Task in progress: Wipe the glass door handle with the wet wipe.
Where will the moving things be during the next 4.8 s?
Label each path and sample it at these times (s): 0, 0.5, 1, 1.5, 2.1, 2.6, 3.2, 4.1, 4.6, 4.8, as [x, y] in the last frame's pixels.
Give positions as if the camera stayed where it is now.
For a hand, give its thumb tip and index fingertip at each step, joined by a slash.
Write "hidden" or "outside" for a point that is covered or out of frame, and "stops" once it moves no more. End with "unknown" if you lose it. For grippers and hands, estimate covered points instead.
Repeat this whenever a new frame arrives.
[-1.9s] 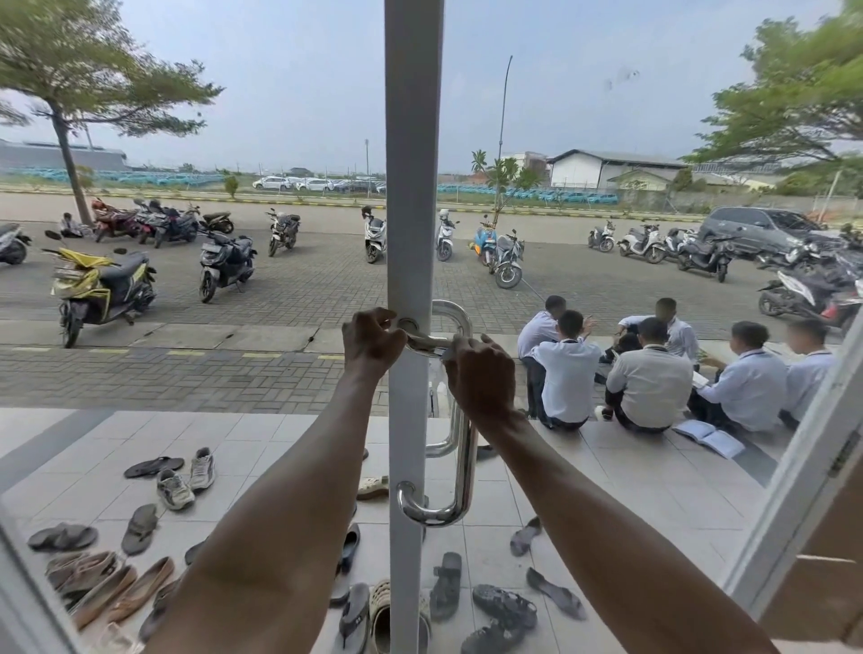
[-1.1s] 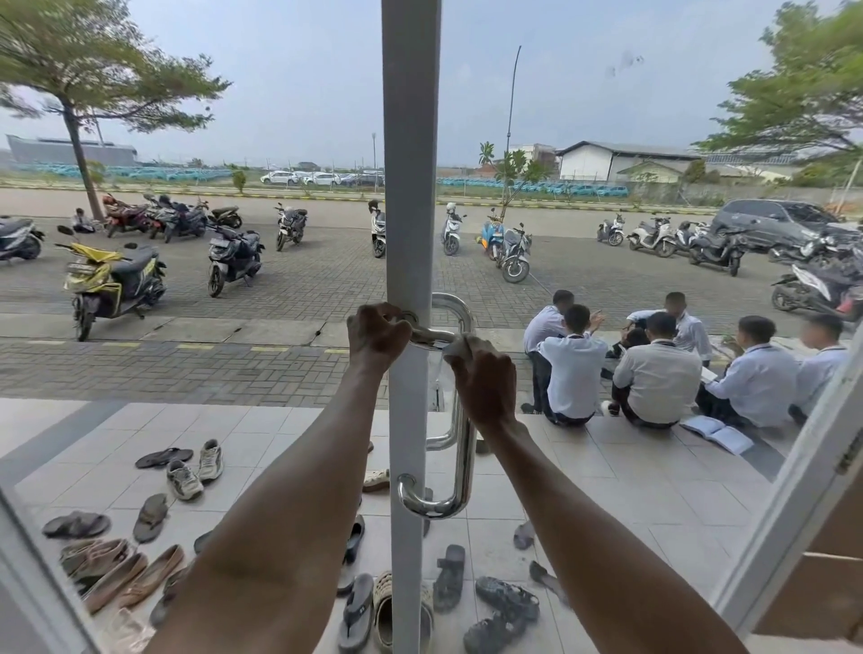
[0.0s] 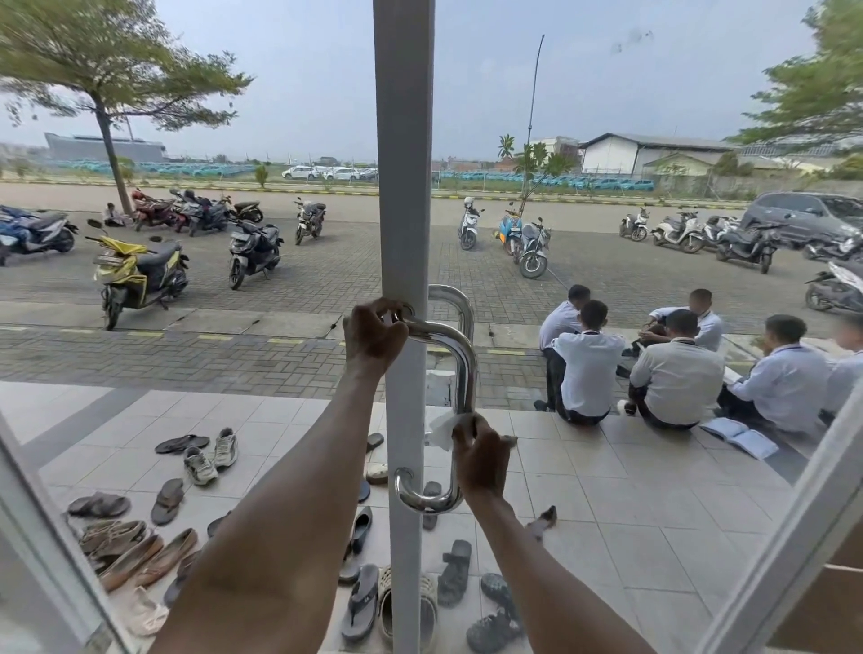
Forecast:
white wet wipe: [444, 429] [445, 377] [444, 437] [444, 444] [445, 412] [445, 377] [446, 437] [463, 426] [463, 451] [466, 463]
left hand: [397, 325]/[412, 307] [400, 335]/[409, 307] [396, 372]/[375, 310] [407, 417]/[397, 371] [427, 432]/[430, 401] [414, 440]/[419, 415] [429, 482]/[450, 460] [474, 425]/[466, 417] [471, 433]/[468, 428] [468, 450]/[463, 451]
right hand: [463, 423]/[459, 430] [463, 368]/[465, 376] [463, 423]/[462, 432] [463, 439]/[460, 446] [465, 406]/[463, 415] [466, 367]/[463, 387] [464, 424]/[463, 438] [452, 365]/[460, 363] [451, 375]/[459, 376] [451, 377]/[458, 378]

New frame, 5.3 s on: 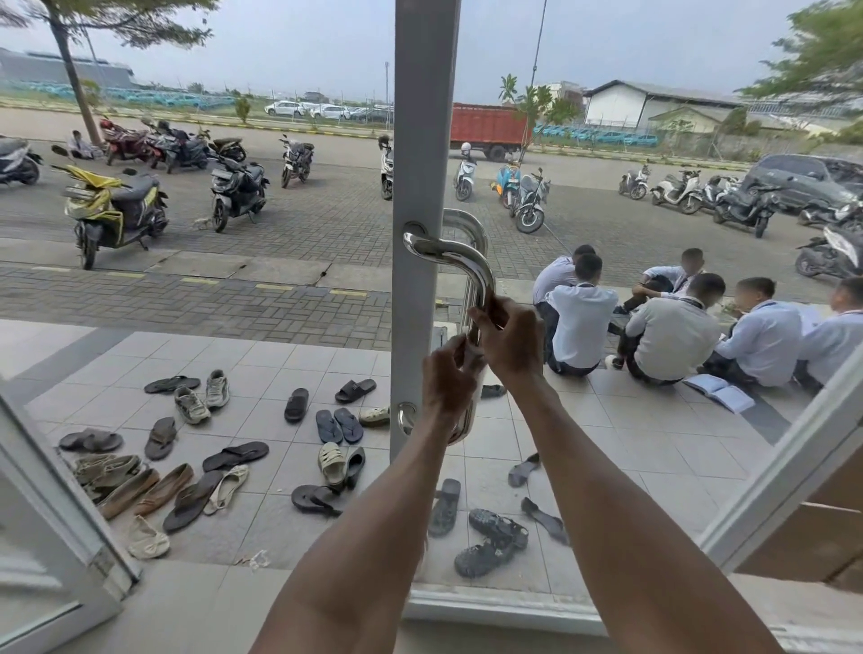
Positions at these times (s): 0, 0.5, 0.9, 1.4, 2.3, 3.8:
white wet wipe: [475, 371] [475, 391] [462, 428] [465, 413] hidden hidden
left hand: [482, 357]/[478, 353] [485, 378]/[476, 370] [454, 426]/[461, 426] [469, 414]/[470, 415] [460, 418]/[465, 417] [410, 423]/[413, 422]

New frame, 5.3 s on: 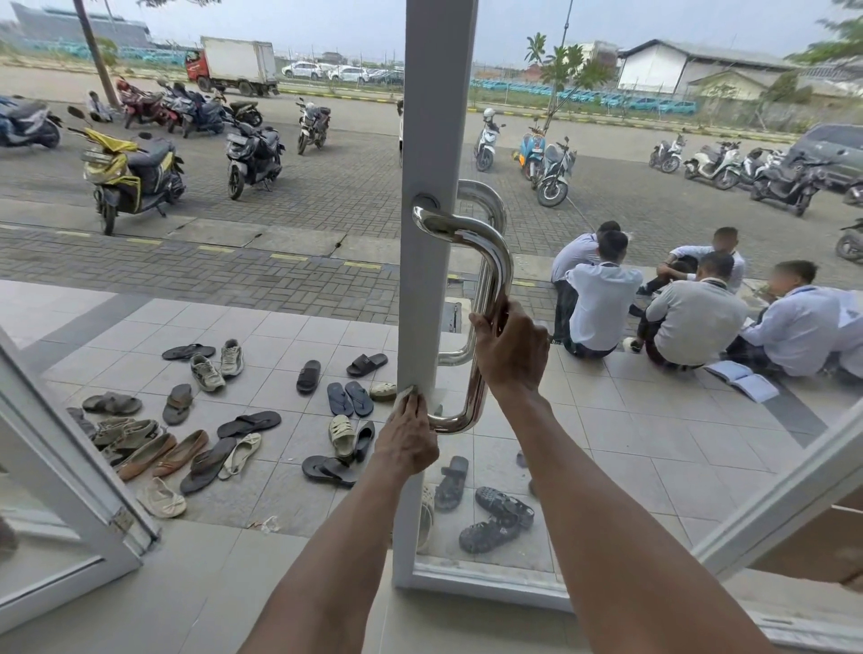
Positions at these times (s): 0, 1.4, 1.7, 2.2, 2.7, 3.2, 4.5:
white wet wipe: [429, 402] [416, 417] [417, 394] [411, 402] [413, 400] [419, 398] [413, 424]
left hand: [425, 425]/[417, 386] [434, 461]/[439, 406] [425, 438]/[420, 386] [433, 446]/[424, 397] [429, 449]/[424, 397] [436, 439]/[422, 399] [414, 432]/[401, 425]

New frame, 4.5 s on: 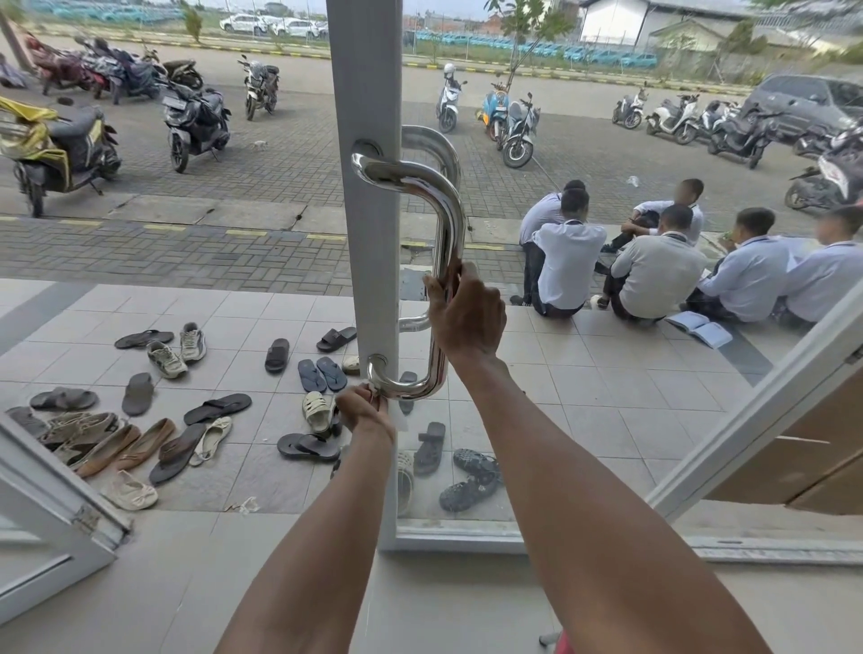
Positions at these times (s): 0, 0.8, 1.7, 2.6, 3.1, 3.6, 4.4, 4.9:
white wet wipe: [374, 392] [360, 380] [420, 376] [438, 383] [437, 368] [435, 366] [435, 330] [437, 346]
left hand: [375, 400]/[361, 394] [387, 366]/[393, 383] [407, 398]/[427, 355] [433, 382]/[431, 360] [442, 360]/[436, 350] [443, 347]/[438, 355] [385, 385]/[394, 389] [385, 383]/[395, 392]
right hand: [428, 272]/[451, 276] [427, 272]/[451, 278] [428, 274]/[450, 278] [448, 388]/[455, 386] [429, 370]/[445, 370] [430, 354]/[444, 357] [429, 317]/[445, 315] [431, 335]/[441, 334]

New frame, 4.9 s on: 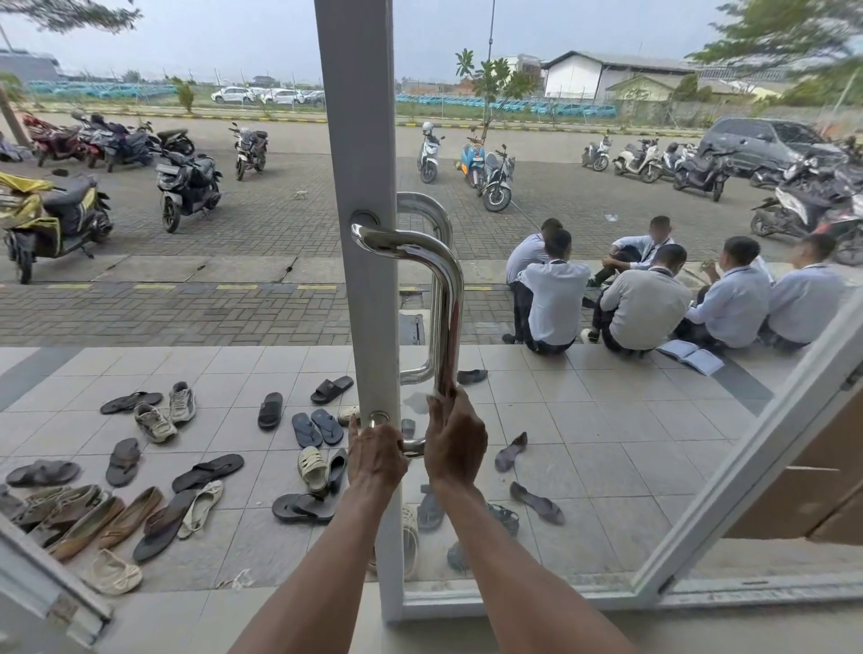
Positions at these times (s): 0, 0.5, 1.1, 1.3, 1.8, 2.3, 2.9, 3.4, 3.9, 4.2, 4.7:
white wet wipe: [442, 402] [435, 430] [441, 428] [433, 416] [435, 437] [427, 376] [426, 293] [395, 285] [384, 240] [377, 212] [330, 251]
left hand: [391, 442]/[401, 450] [393, 448]/[399, 448] [388, 449]/[401, 451] [385, 447]/[400, 451] [387, 441]/[399, 443] [386, 443]/[398, 451] [398, 453]/[402, 445] [397, 454]/[400, 445] [396, 452]/[400, 437] [401, 459]/[401, 445] [421, 455]/[410, 439]
right hand: [435, 391]/[445, 389] [432, 435]/[441, 421] [436, 410]/[441, 406] [427, 390]/[442, 384] [425, 429]/[435, 434] [427, 347]/[441, 341] [414, 260]/[432, 236] [377, 253]/[382, 216] [360, 223]/[355, 208] [368, 247]/[381, 236] [359, 223]/[350, 230]

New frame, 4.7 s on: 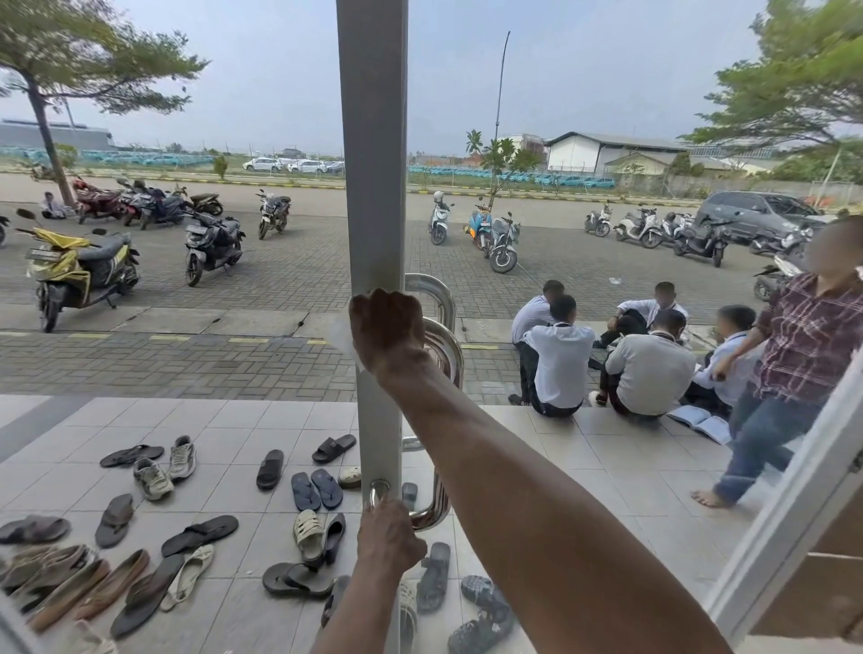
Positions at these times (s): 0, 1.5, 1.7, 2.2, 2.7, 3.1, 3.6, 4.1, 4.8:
white wet wipe: [343, 332] hidden [366, 326] [359, 326] [356, 324] [381, 337] [355, 326] [355, 325] [377, 327]
left hand: [419, 530]/[409, 512] [408, 522]/[405, 505] [388, 462]/[384, 421] [377, 414]/[375, 361] [374, 420]/[375, 369] [376, 417]/[377, 361] [377, 417]/[375, 368] [378, 416]/[379, 378] [380, 416]/[374, 358]
right hand: [369, 308]/[361, 313] [369, 313]/[370, 336] [381, 316]/[380, 326] [377, 329]/[372, 314] [377, 319]/[372, 312] [412, 341]/[403, 324] [371, 300]/[368, 308] [370, 311]/[367, 314] [406, 348]/[407, 331]

